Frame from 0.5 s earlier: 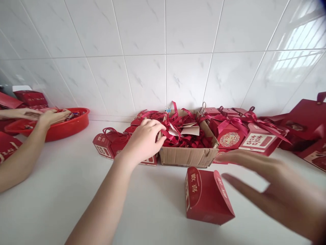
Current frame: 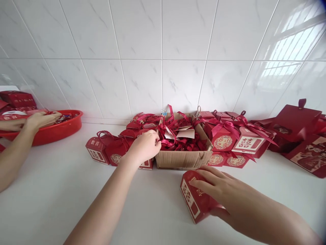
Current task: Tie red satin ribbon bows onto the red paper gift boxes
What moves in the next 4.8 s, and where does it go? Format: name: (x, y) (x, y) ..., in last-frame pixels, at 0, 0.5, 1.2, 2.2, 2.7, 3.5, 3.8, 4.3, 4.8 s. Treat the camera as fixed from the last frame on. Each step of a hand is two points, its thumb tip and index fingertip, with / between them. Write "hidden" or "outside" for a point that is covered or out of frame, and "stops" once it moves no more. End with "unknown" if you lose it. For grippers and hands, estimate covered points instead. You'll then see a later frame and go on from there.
red paper gift box: (199, 196) (208, 193) (208, 193) (208, 193) (208, 193) (215, 193) (207, 197) stops
red satin ribbon: (162, 138) (203, 154) (205, 144) (220, 137) (236, 184) (265, 188) (266, 195) (261, 196) (264, 199)
left hand: (161, 141)/(160, 147) (205, 185)/(212, 165) (192, 166)/(196, 159) (180, 143)/(170, 154) unknown
right hand: (209, 205)/(189, 186) (206, 165)/(191, 165) (238, 131)/(238, 134) (287, 119)/(291, 115) (295, 123)/(297, 119) (271, 132)/(272, 142) (234, 167)/(244, 177) (223, 178)/(239, 184) (213, 166)/(202, 165)

